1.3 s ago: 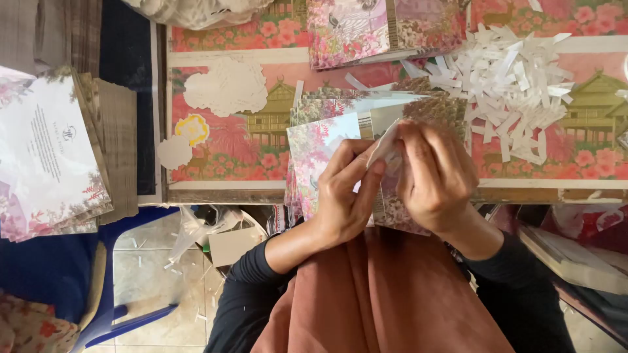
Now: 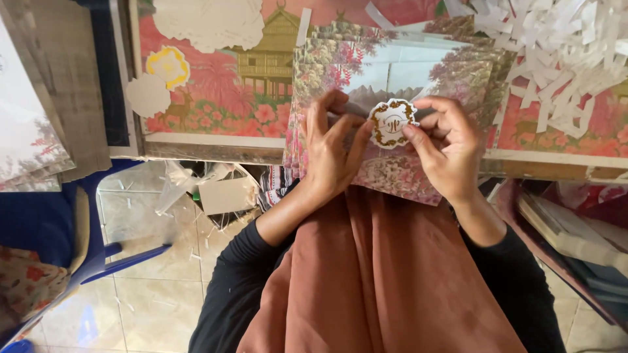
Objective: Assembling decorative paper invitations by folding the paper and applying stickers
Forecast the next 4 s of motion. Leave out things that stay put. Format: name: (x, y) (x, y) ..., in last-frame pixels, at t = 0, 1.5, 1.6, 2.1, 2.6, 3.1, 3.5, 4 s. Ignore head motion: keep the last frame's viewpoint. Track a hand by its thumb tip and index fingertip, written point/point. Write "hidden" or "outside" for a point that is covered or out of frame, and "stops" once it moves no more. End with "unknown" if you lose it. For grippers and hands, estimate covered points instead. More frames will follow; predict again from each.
floral gatefold invitation: hidden outside outside (400, 120) (405, 129) (405, 129) (405, 129) (395, 132)
white and gold monogram sticker: hidden hidden hidden hidden outside (425, 126) (435, 116) (418, 107)
left hand: (372, 124)/(363, 127) (389, 137)/(392, 122) (390, 137)/(393, 120) (251, 18)/outside (263, 3)/outside (416, 138)/(418, 135) (426, 129)/(420, 124) (400, 126)/(382, 108)
right hand: (410, 125)/(420, 103) (456, 0)/outside outside (451, 161)/(444, 143) (451, 157)/(464, 131) (445, 110)/(445, 104) (477, 99)/(473, 91) (437, 124)/(447, 124)

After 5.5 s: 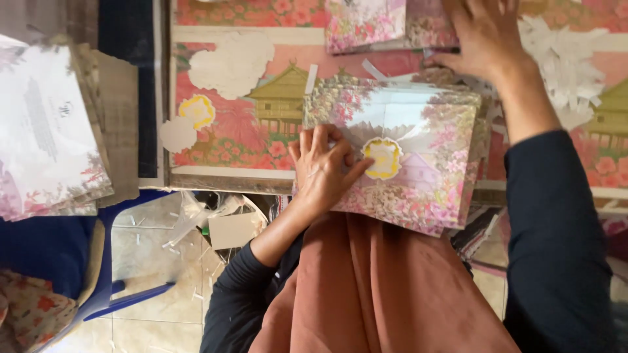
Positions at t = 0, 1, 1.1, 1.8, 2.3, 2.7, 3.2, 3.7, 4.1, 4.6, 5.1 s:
floral gatefold invitation: hidden (398, 163) (398, 163) (398, 163) (394, 159) (389, 149) (390, 149) (390, 160) (390, 160) hidden hidden
floral gatefold invitation: hidden (418, 22) (418, 22) (418, 22) (418, 22) hidden hidden hidden (394, 70) (391, 156) (387, 151)
white and gold monogram sticker: hidden (306, 39) (365, 83) (427, 147) (418, 142) (393, 154) (390, 154) (391, 156) (391, 156) hidden hidden
left hand: (371, 161)/(345, 161) (292, 49)/(291, 44) (348, 94)/(344, 95) (416, 161)/(421, 146) (402, 163)/(386, 149) (376, 154)/(363, 160) (379, 155)/(359, 164) (376, 161)/(366, 143) (364, 164)/(359, 146) (310, 154)/(303, 119) (344, 147)/(347, 128)

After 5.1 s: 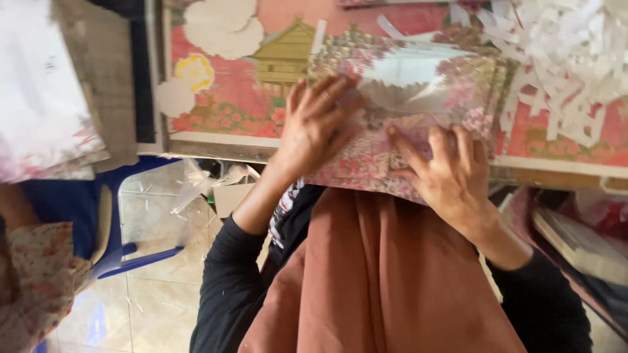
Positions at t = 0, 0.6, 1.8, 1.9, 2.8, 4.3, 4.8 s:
floral gatefold invitation: (397, 123) (397, 124) (431, 130) (431, 130) (405, 127) (399, 127) hidden
floral gatefold invitation: hidden outside outside outside hidden outside (403, 125)
white and gold monogram sticker: hidden hidden (441, 130) (451, 132) (416, 128) (394, 127) hidden
left hand: (350, 118)/(354, 96) (230, 7)/(217, 5) (429, 145)/(438, 136) (444, 149)/(450, 144) (376, 122)/(376, 110) (390, 139)/(383, 115) (243, 7)/outside
right hand: (391, 174)/(390, 130) (397, 173)/(402, 132) (467, 126)/(465, 112) (472, 130)/(468, 115) (434, 133)/(452, 110) (468, 4)/outside (457, 161)/(451, 146)

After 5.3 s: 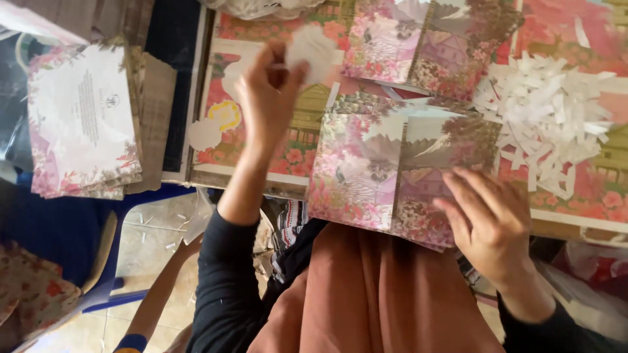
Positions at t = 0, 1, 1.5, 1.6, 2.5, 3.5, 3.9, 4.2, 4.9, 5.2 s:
floral gatefold invitation: (424, 39) (424, 39) (424, 39) (424, 39) (424, 39) (421, 57) (476, 65) (413, 162) (410, 177) (410, 177)
white and gold monogram sticker: (312, 54) (452, 157) (460, 163) (450, 158) (400, 162) (395, 164) (395, 164) hidden hidden hidden
white and gold monogram sticker: hidden hidden hidden hidden hidden hidden hidden hidden (391, 128) (443, 178)
white backing strip: hidden hidden (470, 151) (543, 130) hidden hidden hidden hidden hidden hidden
left hand: (303, 66)/(295, 54) (426, 170)/(430, 158) (430, 175)/(435, 164) (421, 171)/(424, 153) (388, 169)/(374, 176) (389, 170)/(374, 165) (386, 157)/(377, 147) (269, 71)/(265, 45) (379, 141)/(368, 130) (435, 195)/(441, 185)
right hand: (434, 198)/(447, 176) (465, 155)/(460, 151) (484, 153)/(480, 153) (530, 137)/(542, 131) (413, 172)/(419, 154) (462, 84)/(500, 55) (578, 111)/(576, 104) (473, 204)/(492, 194) (453, 176)/(459, 162) (464, 168)/(462, 159)

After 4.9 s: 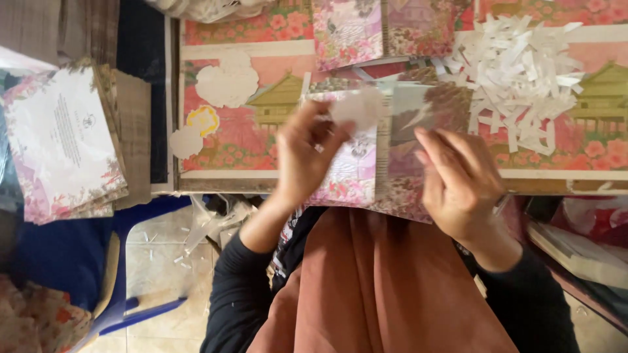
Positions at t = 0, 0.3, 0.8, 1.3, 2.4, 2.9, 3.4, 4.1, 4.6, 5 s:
floral gatefold invitation: (383, 152) (383, 152) (383, 152) (383, 152) (377, 148) (383, 148) (388, 137) hidden hidden hidden
floral gatefold invitation: (383, 29) (383, 29) (383, 29) (383, 29) hidden hidden hidden (381, 139) (378, 144) (378, 144)
white and gold monogram sticker: (357, 110) (410, 150) (417, 147) (407, 136) (376, 154) (380, 159) (383, 141) hidden hidden hidden
white and gold monogram sticker: hidden hidden hidden hidden hidden hidden hidden (232, 61) (390, 120) (407, 129)
left hand: (347, 123)/(335, 114) (405, 168)/(409, 158) (417, 163)/(423, 150) (401, 157)/(399, 142) (368, 151)/(348, 163) (371, 216)/(391, 174) (390, 213)/(395, 154) (245, 84)/(233, 70) (385, 126)/(385, 116) (408, 143)/(407, 130)
right hand: (423, 147)/(425, 133) (427, 137)/(425, 128) (430, 146)/(429, 140) (406, 148)/(417, 140) (386, 154)/(394, 137) unknown

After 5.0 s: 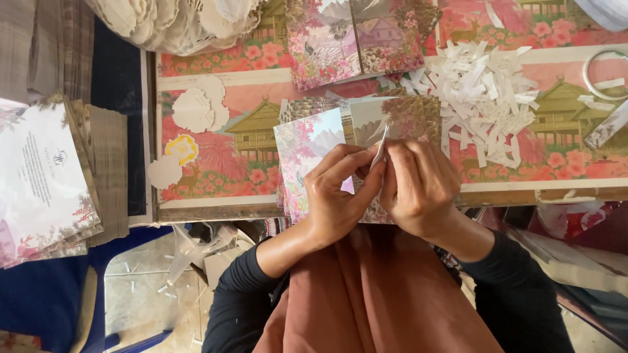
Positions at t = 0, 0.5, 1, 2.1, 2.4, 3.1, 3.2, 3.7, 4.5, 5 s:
floral gatefold invitation: (355, 162) (355, 162) (355, 162) (355, 162) (355, 162) (355, 162) (355, 162) (355, 162) (355, 162) (367, 153)
white and gold monogram sticker: (380, 150) (392, 150) (380, 139) (388, 152) (391, 163) (461, 149) (480, 134) (431, 148) (403, 188) (373, 149)
white scalloped sticker: hidden hidden hidden hidden hidden (316, 148) (247, 149) hidden hidden hidden
left hand: (382, 163)/(379, 151) (394, 163)/(390, 155) (366, 142)/(358, 150) (402, 186)/(376, 125) (398, 199)/(385, 135) (301, 149)/(302, 137) (237, 153)/(230, 143) (191, 158)/(180, 144) (405, 199)/(398, 179) (346, 153)/(345, 152)
right hand: (380, 154)/(385, 143) (397, 146)/(396, 144) (505, 104)/(524, 91) (401, 179)/(394, 169) (396, 179)/(395, 169) (486, 155)/(482, 155) (485, 161)/(483, 158) (446, 150)/(460, 151) (429, 192)/(429, 186) (385, 140)/(391, 128)

